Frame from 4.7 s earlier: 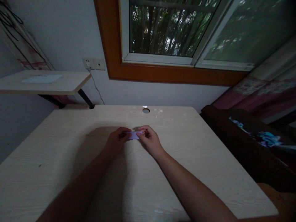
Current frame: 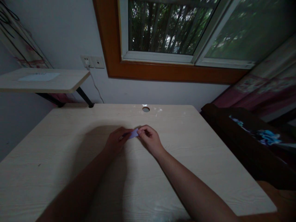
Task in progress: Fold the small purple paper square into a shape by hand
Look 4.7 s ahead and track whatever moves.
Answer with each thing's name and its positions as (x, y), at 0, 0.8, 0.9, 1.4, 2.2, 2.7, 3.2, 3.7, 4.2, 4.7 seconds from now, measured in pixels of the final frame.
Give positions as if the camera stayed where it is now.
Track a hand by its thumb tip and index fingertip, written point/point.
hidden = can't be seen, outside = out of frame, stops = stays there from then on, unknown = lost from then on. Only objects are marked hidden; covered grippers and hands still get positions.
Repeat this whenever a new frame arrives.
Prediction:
left hand: (130, 135)/(134, 131) (130, 134)/(133, 132) (130, 134)/(132, 132) (130, 135)/(132, 132) (131, 137)/(132, 129) (131, 136)/(132, 130) (130, 134)/(129, 127) (130, 134)/(130, 128) (131, 137)/(132, 129) (131, 135)/(130, 127)
right hand: (138, 132)/(139, 133) (139, 132)/(141, 130) (139, 131)/(142, 129) (136, 134)/(137, 127) (135, 136)/(137, 128) (134, 138)/(135, 130) (137, 134)/(140, 128) (136, 135)/(138, 126) (135, 138)/(136, 130) (135, 136)/(138, 130)

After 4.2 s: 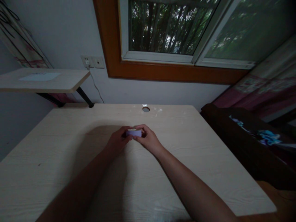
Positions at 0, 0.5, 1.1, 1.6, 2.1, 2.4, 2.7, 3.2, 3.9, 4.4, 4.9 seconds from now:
left hand: (131, 137)/(132, 129) (131, 135)/(130, 127) (131, 136)/(130, 125) (127, 131)/(124, 122) (131, 136)/(132, 133) (129, 133)/(130, 132) (130, 135)/(130, 133) (130, 135)/(131, 136) (126, 131)/(126, 132) (129, 134)/(130, 134) (129, 135)/(130, 136)
right hand: (135, 137)/(136, 130) (135, 136)/(138, 130) (135, 136)/(138, 131) (137, 132)/(142, 128) (136, 135)/(139, 127) (136, 134)/(136, 129) (136, 134)/(135, 134) (134, 135)/(134, 135) (144, 129)/(142, 130) (136, 134)/(134, 136) (137, 134)/(136, 136)

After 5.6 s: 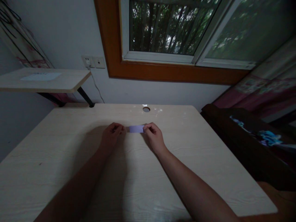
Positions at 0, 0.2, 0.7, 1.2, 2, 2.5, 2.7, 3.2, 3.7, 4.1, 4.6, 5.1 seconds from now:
small purple paper square: (137, 129) (135, 131) (134, 137) (133, 135) (132, 135) (135, 132) (136, 131) (133, 134) (134, 137) stops
left hand: (122, 127)/(123, 129) (126, 129)/(126, 128) (132, 135)/(131, 136) (130, 134)/(130, 135) (130, 134)/(130, 135) (126, 131)/(126, 133) (124, 128)/(124, 130) (131, 135)/(131, 137) (132, 137)/(133, 138) (132, 137)/(133, 138) (131, 137)/(131, 138) (129, 137)/(129, 140)
right hand: (145, 129)/(144, 130) (143, 130)/(142, 132) (136, 135)/(135, 134) (140, 132)/(139, 133) (137, 134)/(136, 135) (141, 130)/(141, 132) (142, 130)/(141, 131) (138, 133)/(137, 135) (135, 136)/(134, 137) (136, 136)/(134, 137) (139, 137)/(137, 138) (140, 136)/(138, 136)

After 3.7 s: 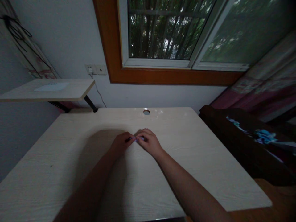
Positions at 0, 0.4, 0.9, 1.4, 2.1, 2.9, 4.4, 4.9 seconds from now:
left hand: (134, 139)/(135, 140) (135, 139)/(135, 140) (133, 139)/(134, 139) (132, 139)/(131, 142) (130, 138)/(128, 142) (134, 138)/(134, 140) (133, 136)/(132, 138) (131, 133)/(132, 134)
right hand: (137, 138)/(136, 139) (138, 138)/(137, 139) (141, 139)/(139, 140) (142, 138)/(140, 138) (143, 137)/(142, 138) (141, 138)/(139, 138) (145, 135)/(143, 138) (146, 134)/(144, 137)

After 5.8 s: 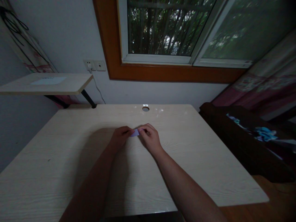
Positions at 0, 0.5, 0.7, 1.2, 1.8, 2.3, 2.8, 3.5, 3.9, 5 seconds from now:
left hand: (134, 132)/(133, 135) (133, 131)/(133, 135) (132, 131)/(132, 135) (131, 129)/(131, 134) (129, 127)/(130, 124) (136, 135)/(137, 126) (136, 134)/(138, 126) (133, 130)/(134, 130) (131, 128)/(129, 131) (132, 128)/(130, 133)
right hand: (140, 130)/(138, 131) (142, 128)/(140, 131) (143, 129)/(140, 131) (144, 128)/(142, 130) (146, 126)/(143, 129) (144, 127)/(142, 130) (144, 127)/(142, 130) (145, 126)/(141, 132) (137, 132)/(136, 132) (143, 127)/(142, 130)

